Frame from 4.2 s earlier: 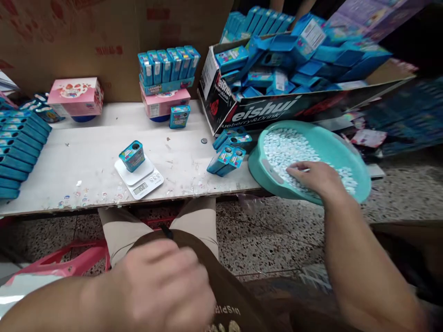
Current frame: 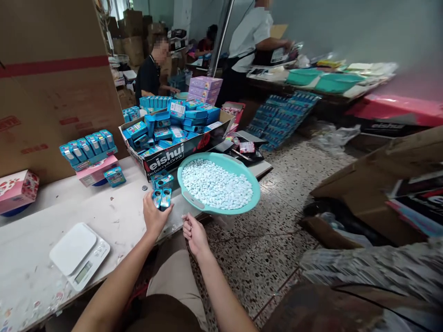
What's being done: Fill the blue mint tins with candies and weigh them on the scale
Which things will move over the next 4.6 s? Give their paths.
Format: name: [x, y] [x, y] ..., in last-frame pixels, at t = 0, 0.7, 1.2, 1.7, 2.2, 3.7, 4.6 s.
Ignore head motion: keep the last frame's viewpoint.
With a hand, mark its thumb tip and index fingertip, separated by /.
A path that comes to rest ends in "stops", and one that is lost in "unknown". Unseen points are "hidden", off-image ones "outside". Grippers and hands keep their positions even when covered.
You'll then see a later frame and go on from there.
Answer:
blue mint tin: [166, 199] [151, 215] [151, 225] [60, 251] [58, 250] [46, 257] [57, 252]
blue mint tin: [157, 198] [142, 207] [143, 211] stops
left hand: [170, 205]/[155, 191] [145, 221]/[148, 209] [147, 234]/[149, 226] [62, 256]/[47, 249] [57, 255]/[43, 248] [43, 265]/[28, 256] [55, 257]/[42, 249]
right hand: [187, 213]/[183, 219] [178, 214]/[175, 220] [157, 217]/[154, 220] [153, 227]/[152, 230] [153, 224]/[152, 227] [108, 269]/[100, 260] [122, 255]/[119, 248]

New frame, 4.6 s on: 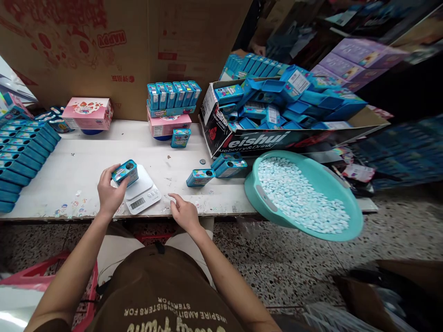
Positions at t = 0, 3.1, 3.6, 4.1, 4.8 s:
handful of white and blue candies: hidden hidden hidden [253, 178] [134, 156]
right hand: [173, 202]/[169, 196] [293, 171]/[292, 179] [284, 173]/[287, 185] [253, 162]/[251, 172] [133, 139]/[131, 147]

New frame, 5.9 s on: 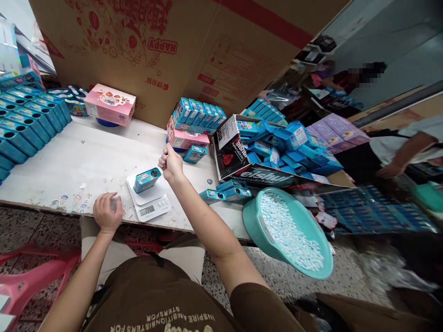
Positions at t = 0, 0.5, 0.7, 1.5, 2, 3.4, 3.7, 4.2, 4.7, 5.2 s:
handful of white and blue candies: hidden hidden hidden [159, 162] [157, 164] hidden hidden [206, 221] [174, 160] [161, 160]
left hand: [119, 200]/[116, 194] [119, 199]/[117, 194] [119, 199]/[117, 194] [119, 199]/[118, 195] [119, 200]/[117, 195] [124, 189]/[121, 180] [126, 185]/[123, 177] [136, 185]/[135, 176] [131, 194]/[129, 186] [113, 199]/[111, 193]
right hand: [168, 139]/[167, 153] [172, 139]/[169, 152] [172, 138]/[169, 152] [164, 141]/[160, 153] [161, 144]/[158, 155] [201, 195]/[200, 206] [207, 206]/[203, 214] [205, 211]/[198, 210] [182, 144]/[175, 149] [172, 141]/[152, 153]

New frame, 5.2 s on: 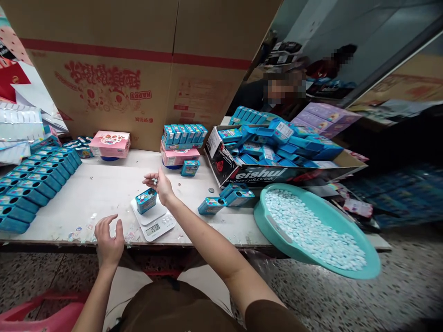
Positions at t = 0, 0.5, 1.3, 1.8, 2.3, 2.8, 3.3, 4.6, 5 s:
blue mint tin: [146, 200] [146, 200] [146, 200] [146, 200] [191, 178] [281, 194] [260, 211] [158, 196] [152, 195]
left hand: [120, 223]/[118, 217] [116, 223]/[115, 219] [137, 207]/[134, 196] [146, 203]/[135, 188] [197, 185]/[189, 173] [298, 206]/[285, 191] [267, 220]/[258, 204] [164, 200]/[154, 191] [157, 201]/[143, 188]
right hand: [161, 164]/[147, 177] [159, 166]/[146, 181] [199, 192]/[186, 199] [210, 202]/[196, 208] [239, 206]/[225, 206] [325, 199]/[318, 194] [295, 204]/[287, 205] [290, 204]/[289, 210] [297, 210]/[290, 212]

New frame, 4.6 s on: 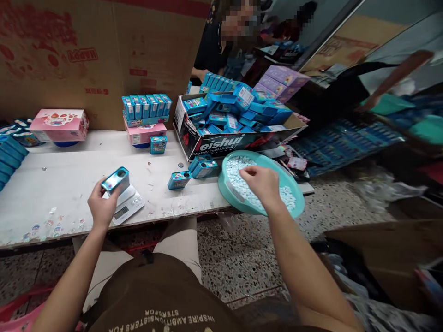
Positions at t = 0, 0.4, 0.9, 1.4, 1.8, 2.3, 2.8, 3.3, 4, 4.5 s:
blue mint tin: [116, 182] [111, 181] [111, 182] [111, 182] [111, 182] [111, 182] [108, 185] [105, 185] [22, 146] hidden
left hand: [121, 185]/[111, 177] [118, 187]/[102, 176] [98, 204]/[88, 195] [101, 203]/[96, 197] [100, 198]/[94, 189] [102, 199]/[96, 192] [110, 191]/[99, 182] [101, 190]/[98, 181] [25, 143]/[19, 141] [58, 146]/[51, 135]
right hand: [238, 170]/[238, 175] [242, 174]/[238, 177] [215, 198]/[212, 199] [214, 201]/[211, 203] [249, 180]/[249, 180] [251, 176]/[248, 179] [115, 172]/[109, 171] [135, 180]/[132, 176] unknown

